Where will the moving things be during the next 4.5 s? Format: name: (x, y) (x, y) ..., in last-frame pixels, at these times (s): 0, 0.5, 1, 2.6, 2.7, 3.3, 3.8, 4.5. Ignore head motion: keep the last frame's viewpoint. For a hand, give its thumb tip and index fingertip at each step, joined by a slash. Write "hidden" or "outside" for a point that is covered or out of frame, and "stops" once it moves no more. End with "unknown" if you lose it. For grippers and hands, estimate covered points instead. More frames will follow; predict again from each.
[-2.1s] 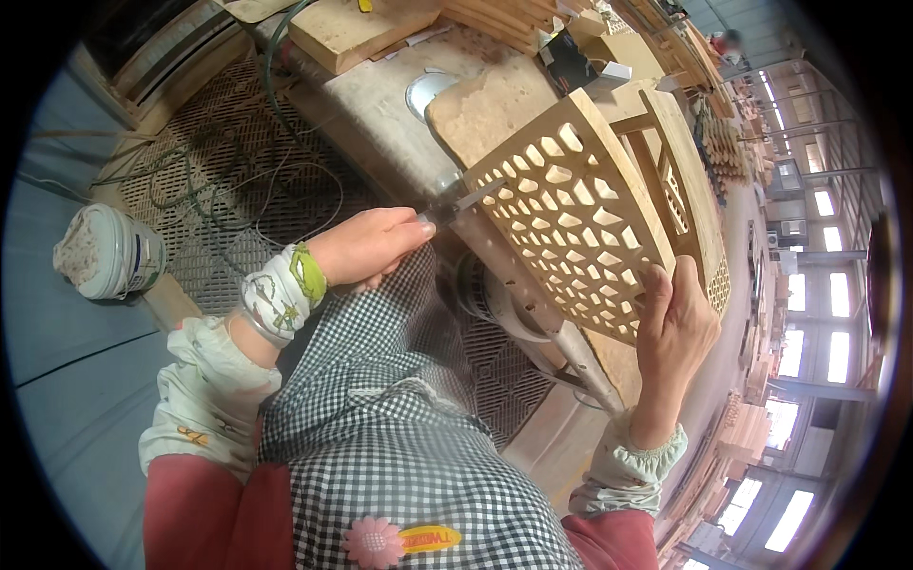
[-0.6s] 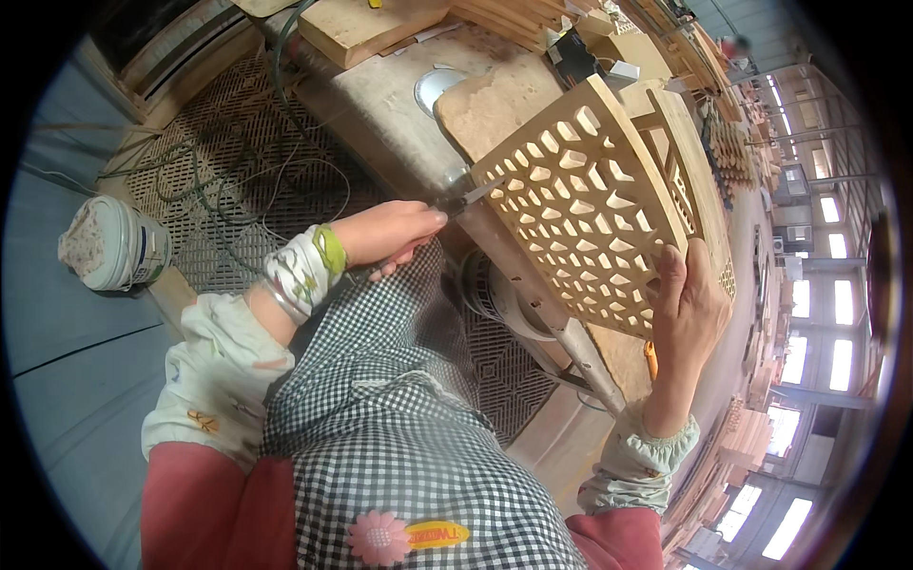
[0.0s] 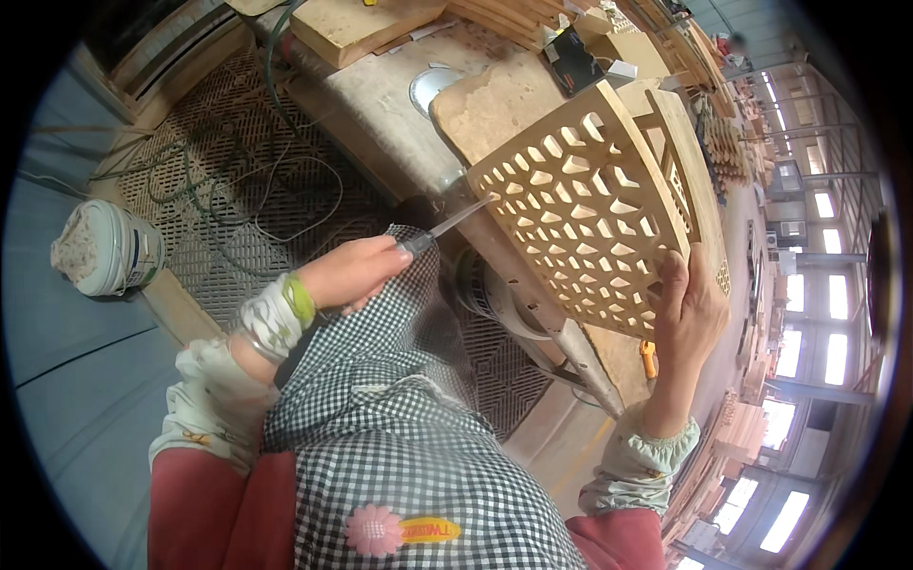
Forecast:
metal file with red and gray handle: (421, 241) (426, 220) (435, 210) (433, 221) (427, 230) (443, 239) (450, 234) (442, 250)
left hand: (404, 251)/(394, 274) (419, 243)/(391, 235) (430, 218)/(408, 239) (436, 220)/(423, 252) (433, 219)/(423, 255) (440, 250)/(424, 264) (448, 251)/(422, 244) (434, 276)/(404, 267)

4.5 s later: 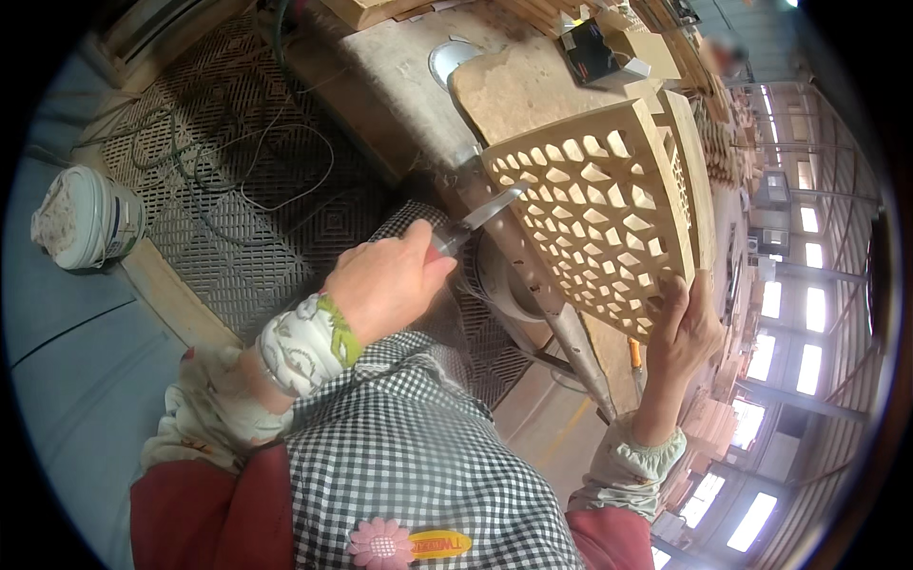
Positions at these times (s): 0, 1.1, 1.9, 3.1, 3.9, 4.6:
metal file with red and gray handle: (454, 235) (468, 224) (477, 235) (469, 232) (470, 229) (487, 257)
left hand: (444, 261)/(413, 250) (460, 241)/(435, 234) (471, 259)/(435, 251) (460, 243)/(439, 245) (468, 242)/(447, 245) (477, 283)/(453, 273)
right hand: (683, 272)/(672, 280) (681, 272)/(670, 280) (680, 268)/(672, 273) (681, 261)/(675, 286) (680, 256)/(676, 284) (660, 281)/(665, 311)

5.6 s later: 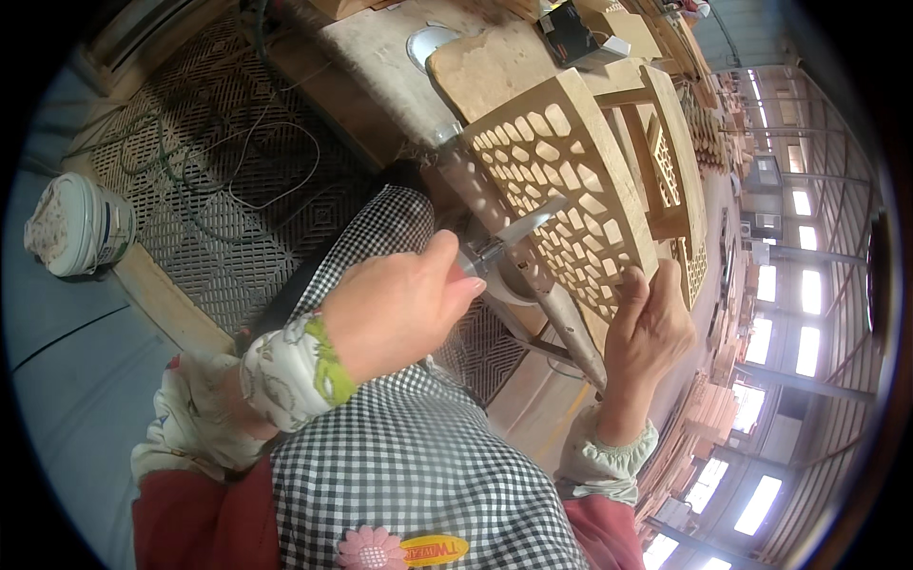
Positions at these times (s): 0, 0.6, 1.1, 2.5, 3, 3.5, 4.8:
metal file with red and gray handle: (481, 258) (493, 242) (464, 261) (421, 289) (466, 261) (497, 291) (489, 312)
left hand: (465, 288)/(431, 271) (481, 275)/(447, 258) (457, 292)/(422, 272) (408, 313)/(388, 300) (456, 291)/(422, 273) (480, 330)/(453, 302) (467, 353)/(436, 329)
right hand: (633, 259)/(643, 292) (629, 260)/(640, 291) (638, 259)/(646, 292) (656, 260)/(665, 265) (651, 277)/(655, 296) (644, 273)/(656, 304) (647, 270)/(660, 297)

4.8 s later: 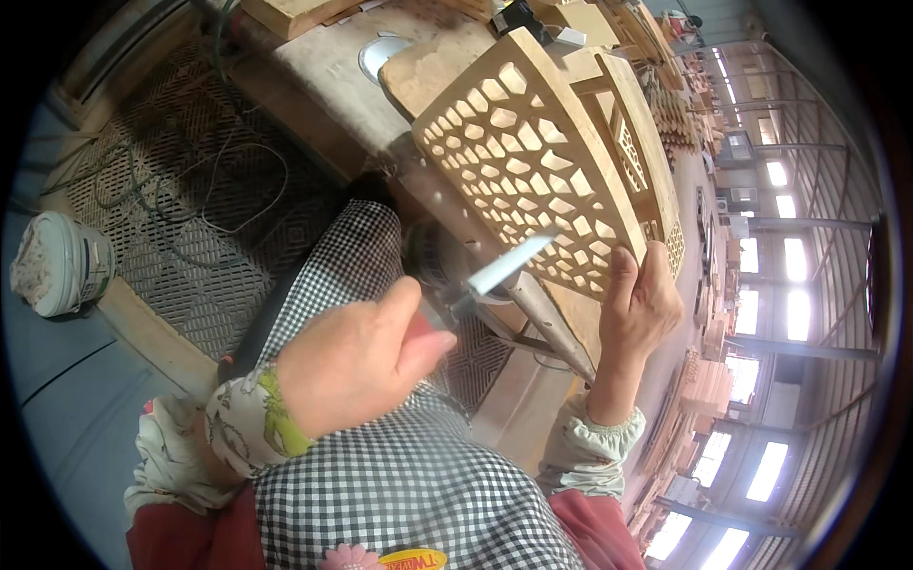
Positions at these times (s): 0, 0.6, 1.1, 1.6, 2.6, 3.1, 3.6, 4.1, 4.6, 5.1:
metal file with red and gray handle: (455, 299) (486, 248) (442, 286) (423, 230) (420, 227) (447, 253) (455, 249) (445, 253) (453, 263) (463, 256)
left hand: (438, 342)/(404, 323) (473, 286)/(434, 269) (432, 308)/(398, 302) (419, 251)/(392, 247) (416, 247)/(391, 244) (443, 273)/(412, 269) (451, 270)/(419, 258) (443, 269)/(415, 263) (444, 294)/(409, 286) (462, 283)/(425, 273)
right hand: (613, 243)/(631, 269) (596, 255)/(623, 285) (622, 239)/(631, 260) (631, 239)/(633, 252) (627, 235)/(635, 255) (618, 235)/(632, 232) (615, 234)/(631, 256) (611, 233)/(633, 266) (609, 238)/(633, 269) (601, 244)/(627, 266)

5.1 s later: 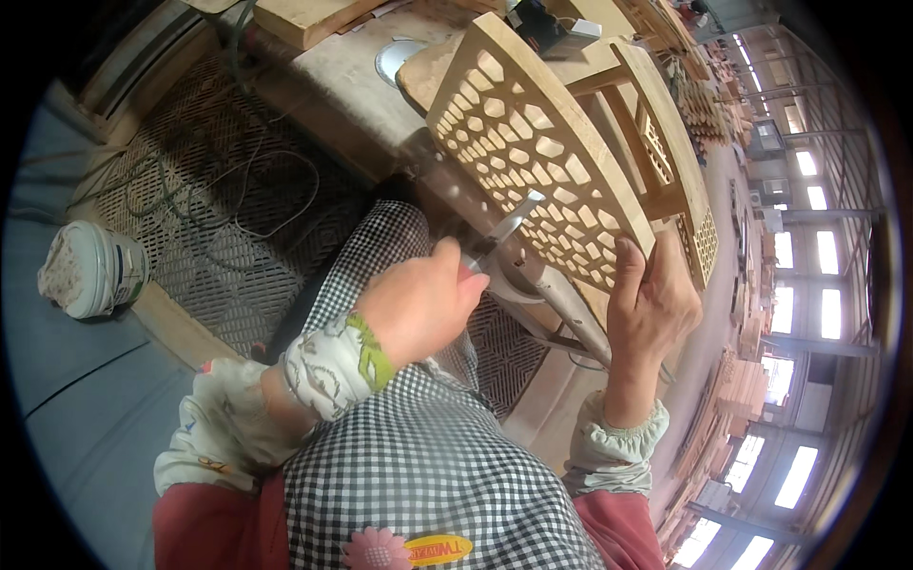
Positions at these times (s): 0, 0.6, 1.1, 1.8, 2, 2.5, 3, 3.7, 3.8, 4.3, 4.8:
metal file with red and gray handle: (478, 252) (467, 259) (402, 354) (357, 360) (346, 318) (397, 245) (437, 200) (427, 208) (435, 199) (380, 269) (403, 217)
left hand: (477, 279)/(442, 270) (463, 284)/(436, 278) (370, 355)/(372, 326) (333, 382)/(358, 361) (338, 351)/(341, 325) (398, 287)/(382, 229) (432, 238)/(413, 191) (424, 246)/(393, 222) (433, 236)/(403, 212) (398, 307)/(376, 263) (406, 264)/(383, 224)
right hand: (615, 235)/(645, 258) (631, 222)/(655, 257) (640, 213)/(660, 247) (639, 217)/(657, 247) (642, 219)/(656, 244) (639, 231)/(651, 258) (632, 234)/(645, 258) (624, 230)/(648, 259) (623, 230)/(647, 260) (634, 222)/(652, 246) (630, 242)/(639, 262)

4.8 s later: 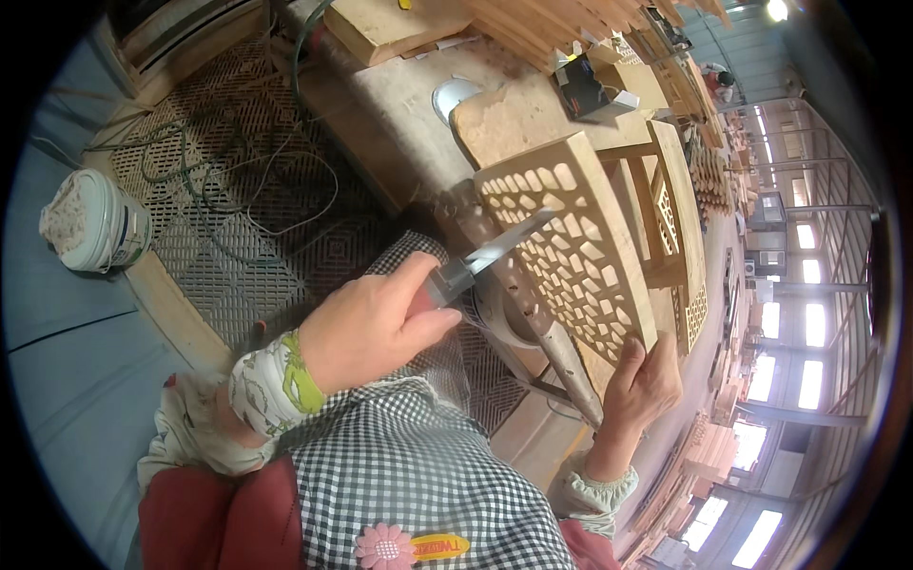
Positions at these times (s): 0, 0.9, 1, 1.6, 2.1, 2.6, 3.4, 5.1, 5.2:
wooden frame with lattice panels: (595, 244) (589, 243) (588, 243) (584, 245) (584, 243) (583, 242) (582, 239) (586, 224) (584, 218)
metal file with red and gray handle: (452, 278) (414, 329) (407, 328) (455, 252) (420, 248) (419, 241) (433, 255) (393, 330) (394, 328)
left hand: (449, 322)/(430, 279) (419, 364)/(393, 331) (414, 366)/(391, 326) (464, 268)/(442, 261) (424, 266)/(403, 270) (432, 228)/(414, 254) (445, 250)/(424, 273) (390, 355)/(386, 326) (392, 358)/(387, 325)
right hand: (635, 328)/(638, 343) (645, 321)/(647, 334) (646, 320)/(647, 332) (650, 323)/(649, 329) (655, 317)/(653, 332) (653, 320)/(654, 330) (652, 312)/(656, 329) (643, 291)/(656, 319) (643, 286)/(656, 316)

